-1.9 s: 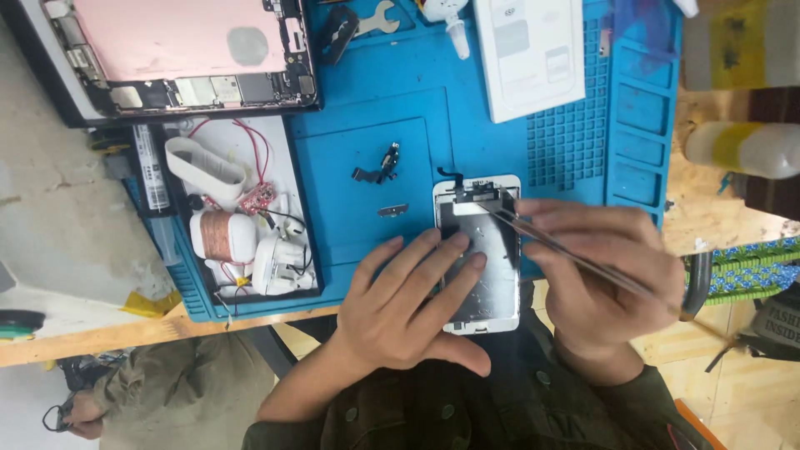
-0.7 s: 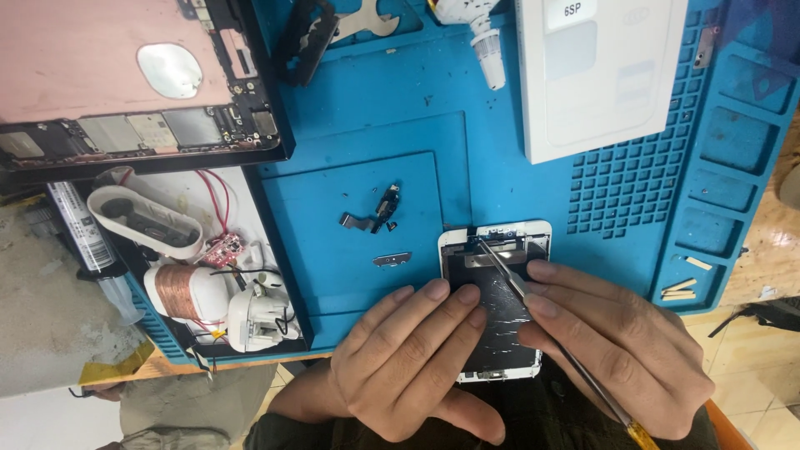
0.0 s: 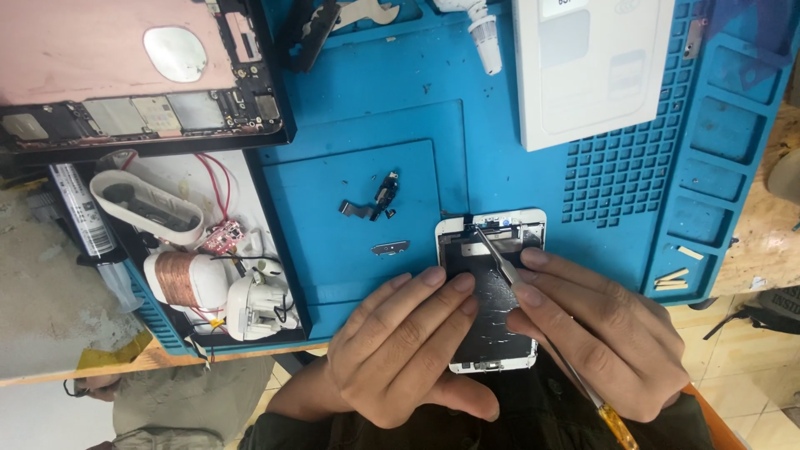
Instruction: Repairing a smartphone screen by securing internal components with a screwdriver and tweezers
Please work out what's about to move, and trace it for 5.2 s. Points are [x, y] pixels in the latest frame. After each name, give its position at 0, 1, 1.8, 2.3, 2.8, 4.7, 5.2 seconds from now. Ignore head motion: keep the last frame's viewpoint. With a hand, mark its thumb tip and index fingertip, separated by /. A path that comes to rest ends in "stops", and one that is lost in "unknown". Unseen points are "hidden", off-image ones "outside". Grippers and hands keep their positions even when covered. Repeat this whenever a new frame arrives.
metal pry tool with yellow end: [554, 340] [548, 344] [546, 346] [553, 345] [571, 361] outside hidden
left hand: [506, 411]/[471, 305] [490, 355]/[470, 305] [476, 338]/[473, 303] [475, 339]/[470, 301] [494, 372]/[470, 322] unknown
right hand: [506, 316]/[524, 288] [499, 315]/[516, 290] [499, 314]/[518, 291] [510, 315]/[525, 289] [521, 328]/[537, 300] outside unknown

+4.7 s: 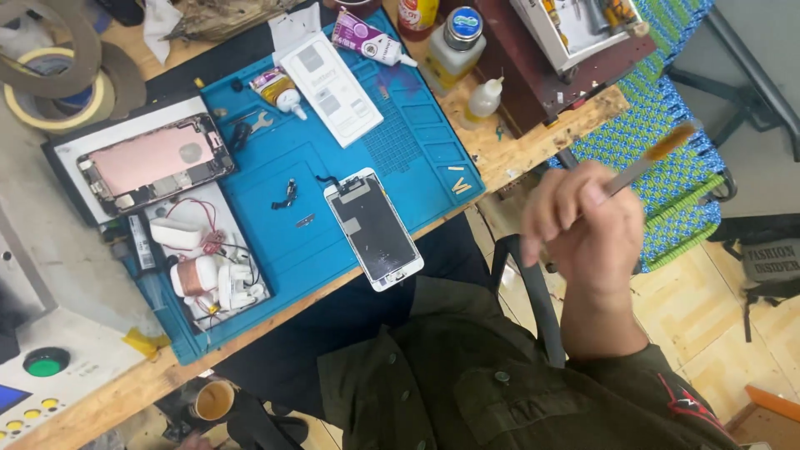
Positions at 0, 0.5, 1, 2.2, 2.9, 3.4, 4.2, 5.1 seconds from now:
black camera flex cable: [286, 198] [286, 198] [286, 198] [291, 203] [291, 202] [287, 202] [283, 194] [378, 232]
small silver metal bracket: [305, 221] [305, 221] [305, 221] [312, 229] [314, 226] [266, 417] hidden hidden

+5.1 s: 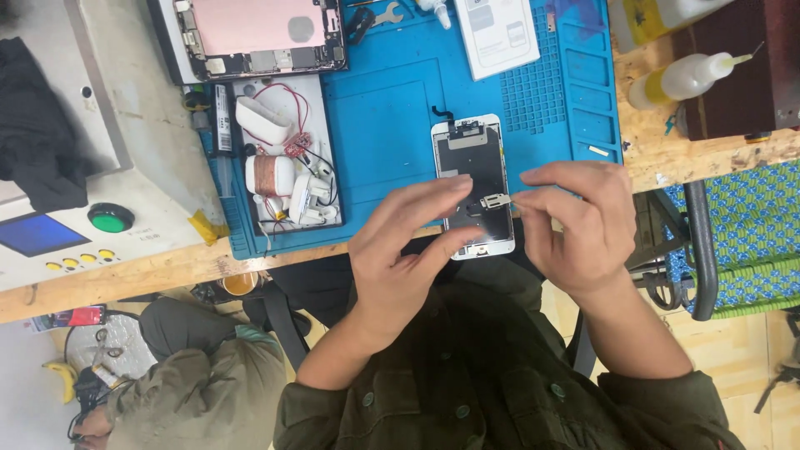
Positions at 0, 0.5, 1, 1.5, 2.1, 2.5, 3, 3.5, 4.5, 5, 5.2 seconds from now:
black camera flex cable: [490, 202] [472, 113] [473, 105] [475, 109] [471, 107] [475, 108] [472, 112] [472, 110] [470, 113] stops
left hand: [484, 233]/[462, 191] [461, 172]/[460, 137] [451, 132]/[434, 111] [460, 112]/[438, 80] [439, 108]/[432, 81] [428, 124]/[421, 109] [417, 111]/[440, 96] [427, 126]/[440, 119] [441, 128]/[460, 118] [439, 141]/[462, 120] [437, 139]/[461, 118]
right hand: [523, 196]/[526, 193] [509, 108]/[510, 105] [505, 91]/[510, 90] [503, 101]/[509, 91] [502, 92]/[506, 91] [499, 100]/[507, 88] [499, 97]/[504, 93] [495, 95]/[499, 91] [498, 98]/[499, 95] stops

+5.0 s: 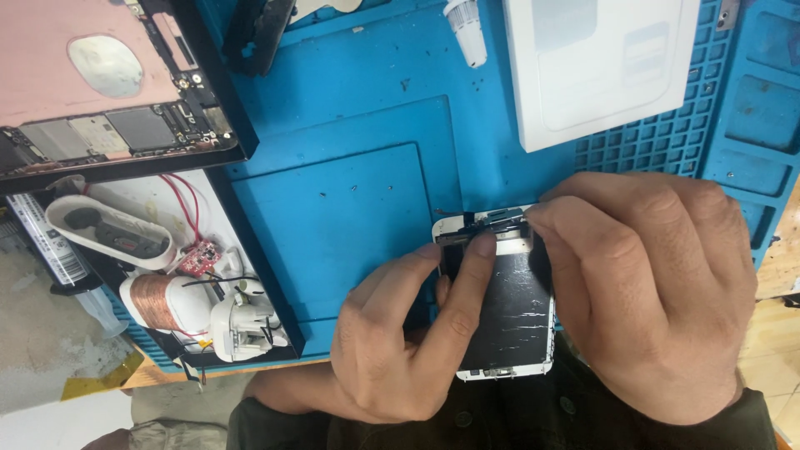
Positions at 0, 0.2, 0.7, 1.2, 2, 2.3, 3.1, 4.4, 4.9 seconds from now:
black camera flex cable: [488, 226] [487, 226] [487, 226] [491, 224] [501, 224] [500, 225] [496, 229] [505, 229] [502, 233]
left hand: [435, 268]/[478, 244] [431, 269]/[477, 241] [434, 265]/[480, 233] [434, 267]/[480, 233] [429, 273]/[480, 247] [445, 275]/[485, 243] [429, 280]/[472, 263] [478, 243]/[507, 232] [462, 257]/[510, 232]
right hand: [539, 206]/[545, 208] [539, 208]/[545, 205] [539, 212]/[541, 208] [529, 223]/[539, 205] [547, 226]/[548, 214] [550, 224]/[545, 211] [532, 233]/[545, 213] [562, 219]/[554, 220] [566, 254]/[546, 217]

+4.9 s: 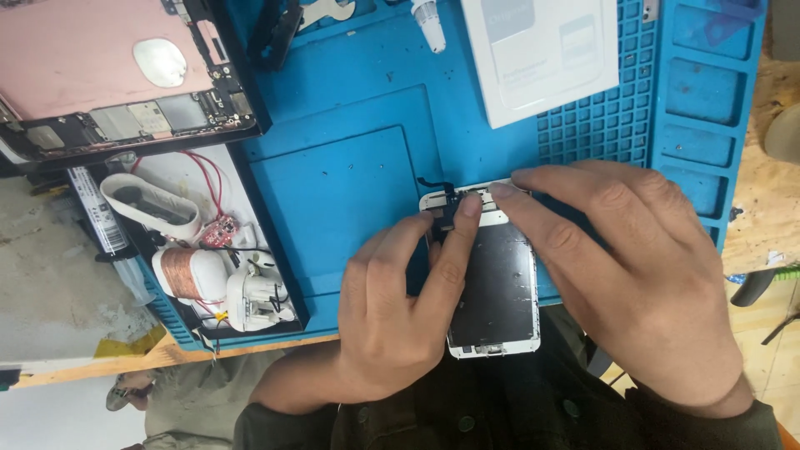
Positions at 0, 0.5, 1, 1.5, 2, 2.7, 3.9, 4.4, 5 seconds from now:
black camera flex cable: [462, 204] [454, 205] [450, 212] [445, 206] [445, 203] [446, 207] [460, 206] [473, 213] [462, 195]
left hand: [431, 228]/[467, 201] [426, 259]/[452, 230] [415, 248]/[441, 216] [409, 235]/[449, 203] [414, 226]/[454, 200] [423, 224]/[458, 203] [389, 238]/[434, 227] [405, 236]/[422, 231] [385, 213]/[401, 198]
right hand: [519, 222]/[497, 187] [523, 237]/[485, 190] [503, 242]/[475, 196] [514, 239]/[472, 192] [526, 253]/[482, 194] [514, 237]/[481, 196] [515, 224]/[487, 192] [523, 235]/[494, 200] [554, 219]/[510, 192]

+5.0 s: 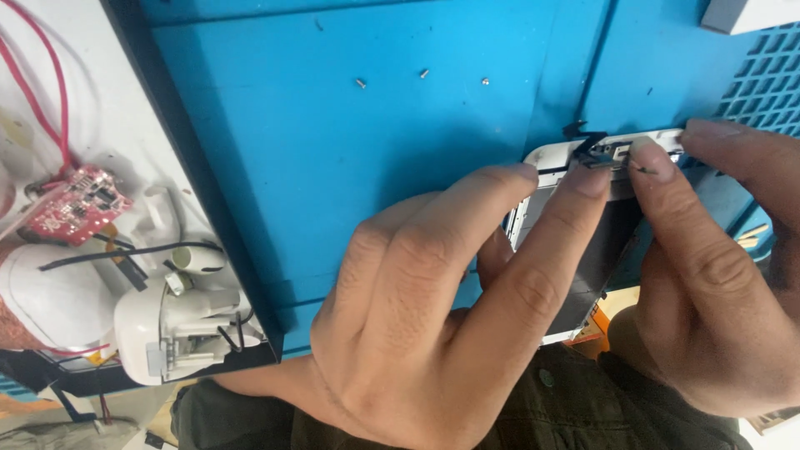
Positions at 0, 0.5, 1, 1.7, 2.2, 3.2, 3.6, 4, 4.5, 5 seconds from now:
white-framed phone screen assembly: [585, 240] [576, 247] [576, 247] [567, 248] [568, 244] [571, 248] [569, 248] [581, 254] [607, 322] [604, 327]
black camera flex cable: [610, 157] [600, 173] [605, 169] [610, 160] [597, 142] [597, 132] [595, 131] [611, 139] [646, 168] [634, 150]
left hand: [510, 187]/[579, 168] [511, 216]/[579, 195] [512, 210]/[588, 186] [473, 192]/[552, 162] [538, 185]/[636, 150] [540, 189]/[660, 149] [527, 187]/[647, 148] [484, 190]/[600, 153] [476, 225]/[632, 176] [503, 238]/[635, 180]
right hand: [689, 197]/[639, 152] [675, 203]/[638, 171] [669, 204]/[649, 175] [674, 213]/[663, 162] [682, 211]/[672, 129] [691, 197]/[668, 126] [685, 199]/[673, 128] [698, 202]/[687, 141] [652, 172]/[671, 149] [663, 179]/[663, 143]

